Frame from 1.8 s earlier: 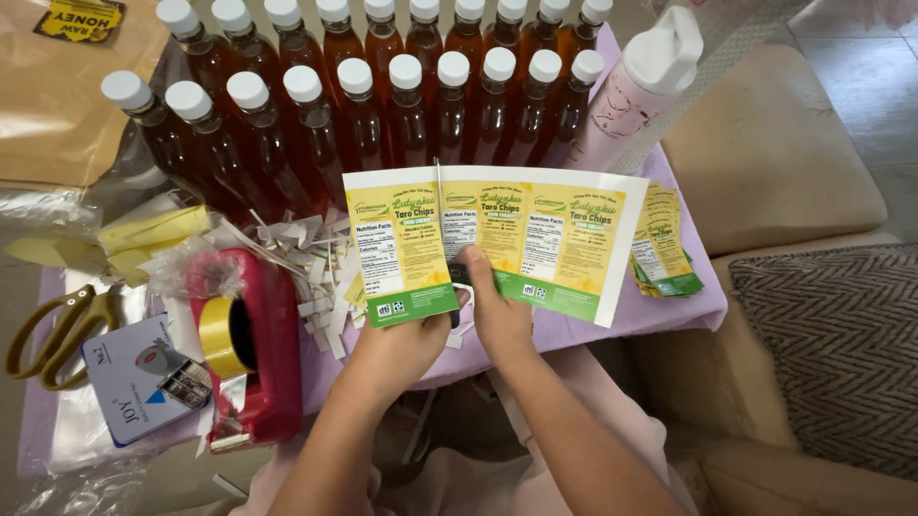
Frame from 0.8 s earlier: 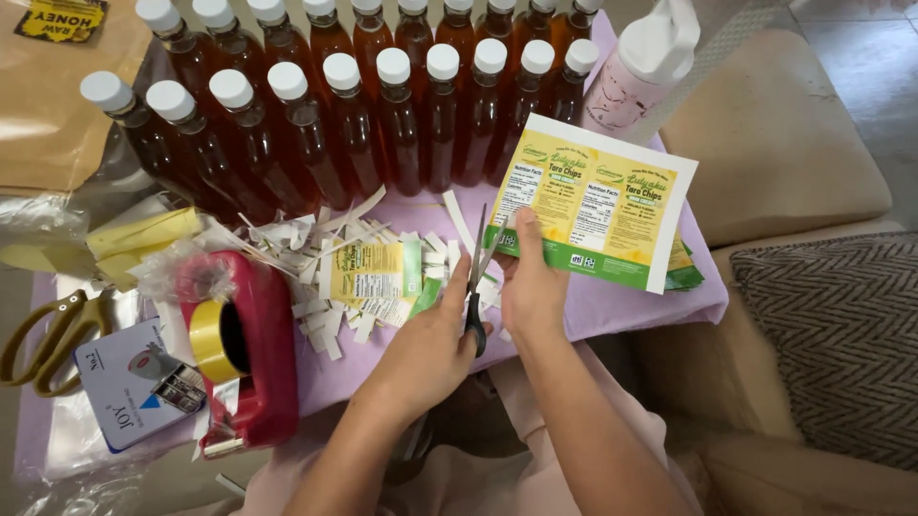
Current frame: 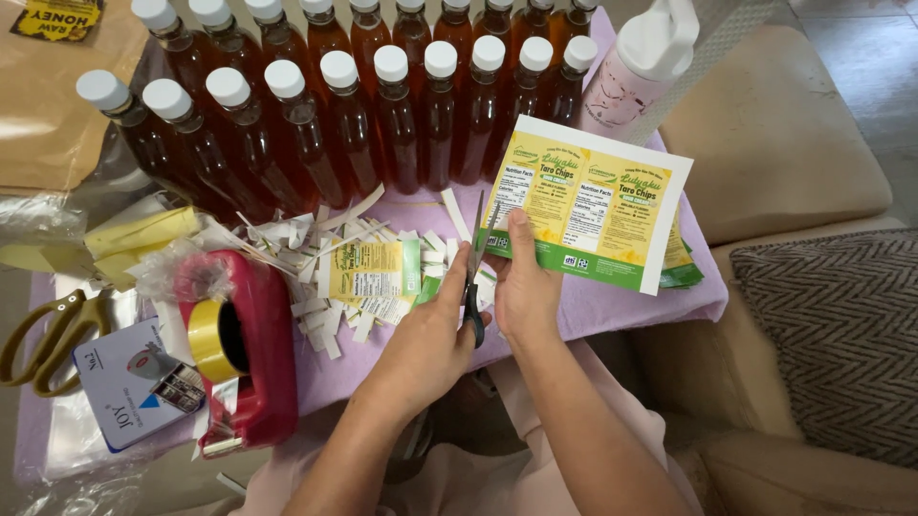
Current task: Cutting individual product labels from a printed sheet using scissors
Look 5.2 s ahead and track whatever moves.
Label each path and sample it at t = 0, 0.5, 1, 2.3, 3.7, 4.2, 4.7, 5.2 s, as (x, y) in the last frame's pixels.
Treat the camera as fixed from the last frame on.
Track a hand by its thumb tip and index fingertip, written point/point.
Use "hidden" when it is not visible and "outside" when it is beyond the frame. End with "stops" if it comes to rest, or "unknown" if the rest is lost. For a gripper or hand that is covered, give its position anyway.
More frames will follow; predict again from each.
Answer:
black-handled scissors: (472, 280) (470, 278) (468, 280) (439, 265) (415, 251) (441, 281) (476, 279) (470, 277)
printed taro chips label sheet: (585, 204) (590, 205) (590, 206) (536, 233) (524, 221) (534, 155) (512, 174) (510, 175)
left hand: (476, 327)/(462, 250) (474, 326)/(463, 252) (466, 324)/(464, 253) (457, 305)/(427, 225) (437, 281)/(369, 214) (457, 289)/(447, 245) (484, 309)/(468, 244) (481, 307)/(460, 251)
right hand: (517, 203)/(528, 194) (518, 205)/(527, 194) (519, 207)/(534, 193) (462, 245)/(493, 215) (452, 241)/(493, 221) (535, 192)/(538, 202) (509, 208)/(537, 186) (510, 213)/(534, 189)

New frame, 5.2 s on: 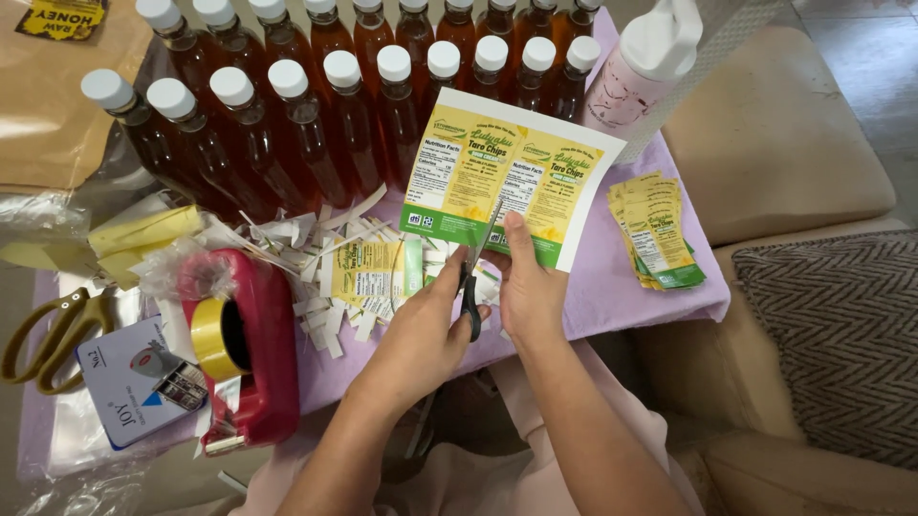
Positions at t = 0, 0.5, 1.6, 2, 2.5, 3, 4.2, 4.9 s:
black-handled scissors: (469, 280) (465, 280) (455, 283) (452, 285) (447, 294) (443, 266) (434, 261) (470, 280)
printed taro chips label sheet: (509, 178) (511, 182) (482, 196) (481, 196) (459, 214) (445, 222) (491, 211) (540, 192)
left hand: (480, 311)/(459, 254) (471, 317)/(461, 257) (452, 313)/(452, 282) (448, 312)/(446, 297) (439, 309)/(434, 294) (448, 303)/(433, 305) (458, 299)/(429, 223) (478, 324)/(461, 249)
right hand: (510, 215)/(534, 191) (510, 222)/(532, 197) (488, 226)/(521, 197) (483, 227)/(514, 201) (460, 239)/(486, 214) (450, 244)/(473, 227) (455, 236)/(486, 225) (505, 214)/(528, 189)

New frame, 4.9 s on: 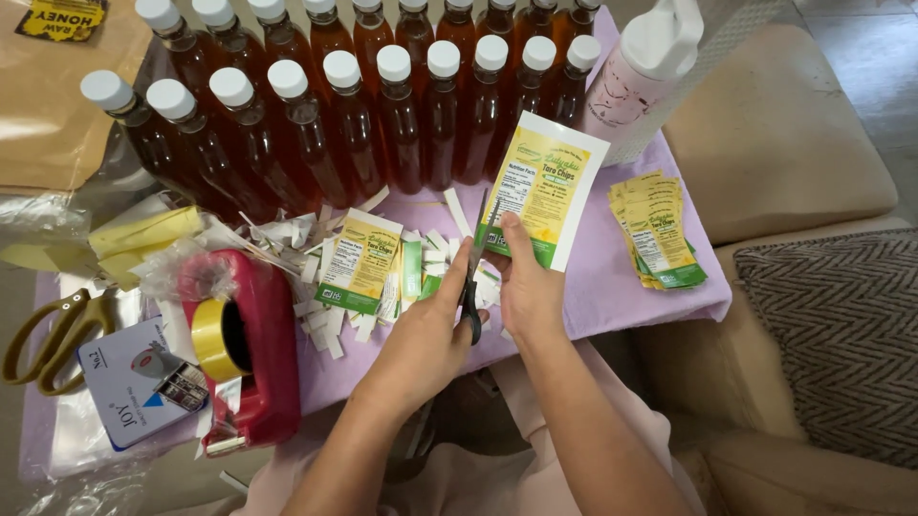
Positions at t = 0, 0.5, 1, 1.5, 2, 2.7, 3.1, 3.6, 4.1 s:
black-handled scissors: (470, 280) (467, 279) (466, 281) (457, 280) (453, 281) (435, 277) (435, 278) (422, 268) (419, 262)
printed taro chips label sheet: (541, 191) (540, 191) (542, 192) (522, 201) (520, 201) (487, 216) (489, 217) (465, 230) (463, 230)
left hand: (479, 323)/(462, 248) (476, 322)/(461, 248) (471, 323)/(463, 249) (464, 317)/(453, 240) (461, 317)/(448, 241) (456, 306)/(430, 230) (453, 308)/(429, 227) (445, 298)/(414, 219) (441, 296)/(411, 218)
right hand: (506, 213)/(529, 188) (503, 215)/(531, 188) (502, 213)/(531, 188) (482, 225)/(512, 200) (473, 226)/(504, 198) (444, 240)/(468, 219) (445, 242)/(472, 220) (430, 251)/(444, 246) (427, 257)/(436, 258)

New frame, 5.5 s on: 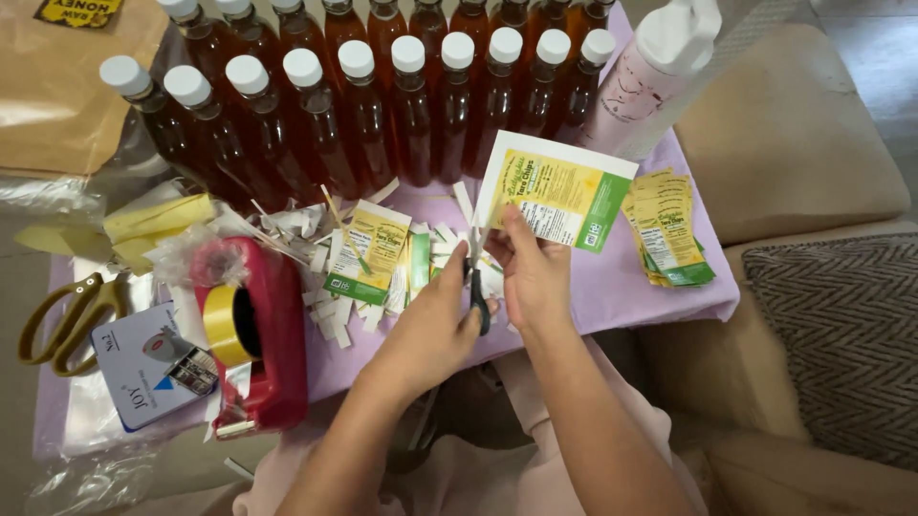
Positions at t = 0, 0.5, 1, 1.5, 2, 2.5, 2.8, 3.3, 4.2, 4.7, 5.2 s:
black-handled scissors: (475, 272) (475, 269) (473, 268) (471, 267) (470, 269) (466, 270) (460, 266) (460, 260) (450, 254) (408, 220) (460, 264)
printed taro chips label sheet: (556, 191) (551, 194) (550, 192) (549, 193) (549, 195) (532, 203) (523, 209) (520, 209) (504, 211) (483, 200) (555, 171)
left hand: (478, 311)/(463, 242) (485, 301)/(459, 245) (481, 303)/(459, 243) (473, 304)/(460, 242) (466, 307)/(465, 246) (465, 303)/(462, 255) (457, 298)/(457, 265) (458, 294)/(455, 287) (477, 272)/(464, 276) (439, 246)/(411, 204) (461, 303)/(449, 247)
right hand: (507, 197)/(507, 194) (500, 198)/(508, 189) (498, 200)/(505, 192) (500, 199)/(506, 193) (495, 195)/(507, 180) (480, 214)/(493, 200) (467, 223)/(483, 205) (468, 228)/(482, 211) (457, 244)/(470, 226) (476, 250)/(479, 238) (532, 189)/(532, 187)

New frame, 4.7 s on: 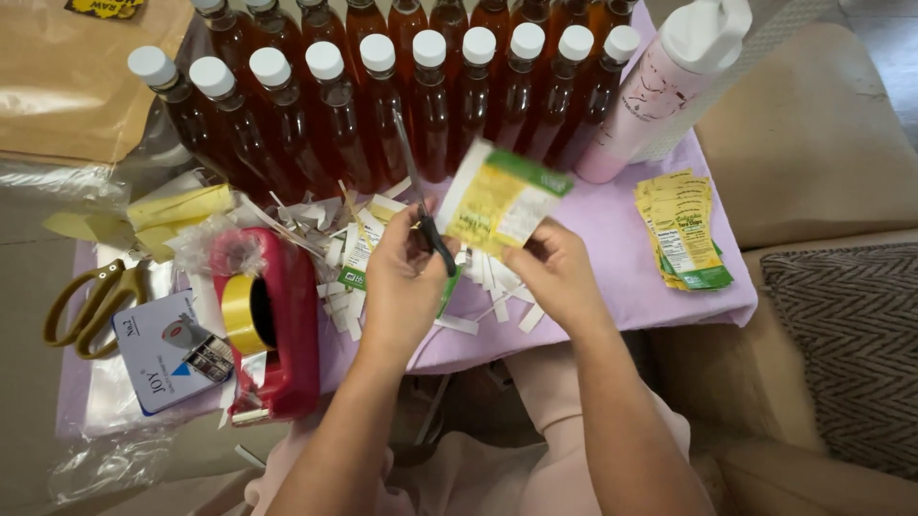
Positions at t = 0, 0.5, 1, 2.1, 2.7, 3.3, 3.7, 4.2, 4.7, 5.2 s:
black-handled scissors: (426, 218) (476, 263) (489, 263) (484, 266) (476, 266) (472, 270) (466, 272) (463, 272) (445, 268) (404, 211)
printed taro chips label sheet: (502, 199) (583, 170) (564, 176) (563, 178) (539, 187) (522, 192) (511, 198) (505, 198) (495, 205) (711, 210)
left hand: (456, 245)/(429, 202) (477, 303)/(466, 246) (492, 299)/(470, 248) (475, 301)/(474, 256) (478, 298)/(468, 261) (480, 286)/(464, 249) (470, 284)/(446, 246) (478, 282)/(454, 242) (461, 251)/(446, 240) (446, 236)/(389, 189)
right hand: (493, 249)/(497, 238) (553, 189)/(552, 187) (532, 194)/(535, 191) (533, 198)/(533, 192) (510, 212)/(511, 202) (495, 222)/(498, 215) (482, 222)/(484, 215) (481, 225)/(482, 216) (466, 232)/(474, 220) (709, 187)/(720, 171)

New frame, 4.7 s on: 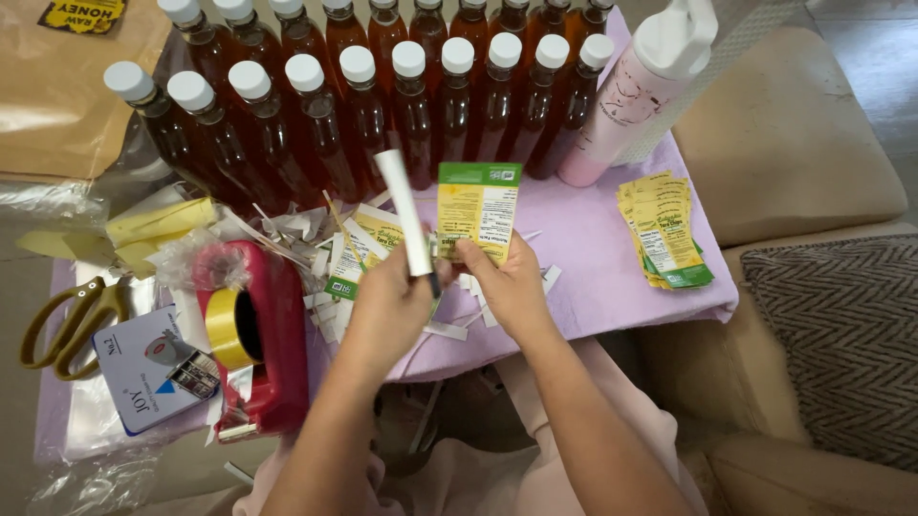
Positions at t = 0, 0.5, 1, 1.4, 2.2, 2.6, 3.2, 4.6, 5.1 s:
black-handled scissors: (432, 275) (388, 219) (342, 205) (282, 205) (351, 213) (409, 229) (477, 263) (472, 264) (470, 265)
printed taro chips label sheet: (478, 212) (683, 213) (650, 193) (670, 235) stops
yellow-green taro chips label: (421, 256) (421, 256) (421, 256) (411, 265) (451, 228) (506, 224) (553, 203) (549, 209) (547, 211)
left hand: (446, 258)/(432, 247) (430, 244)/(373, 198) (380, 234)/(325, 187) (332, 218)/(268, 177) (388, 236)/(359, 195) (441, 258)/(415, 204) (480, 303)/(462, 244) (477, 303)/(456, 252) (473, 303)/(458, 254)
right hand: (451, 239)/(459, 227) (688, 189)/(698, 174) (631, 194)/(649, 169) (409, 270)/(426, 225) (501, 212)/(503, 198) (464, 227)/(475, 206) (509, 199)/(522, 174) (497, 201)/(515, 179) (496, 202)/(516, 181)

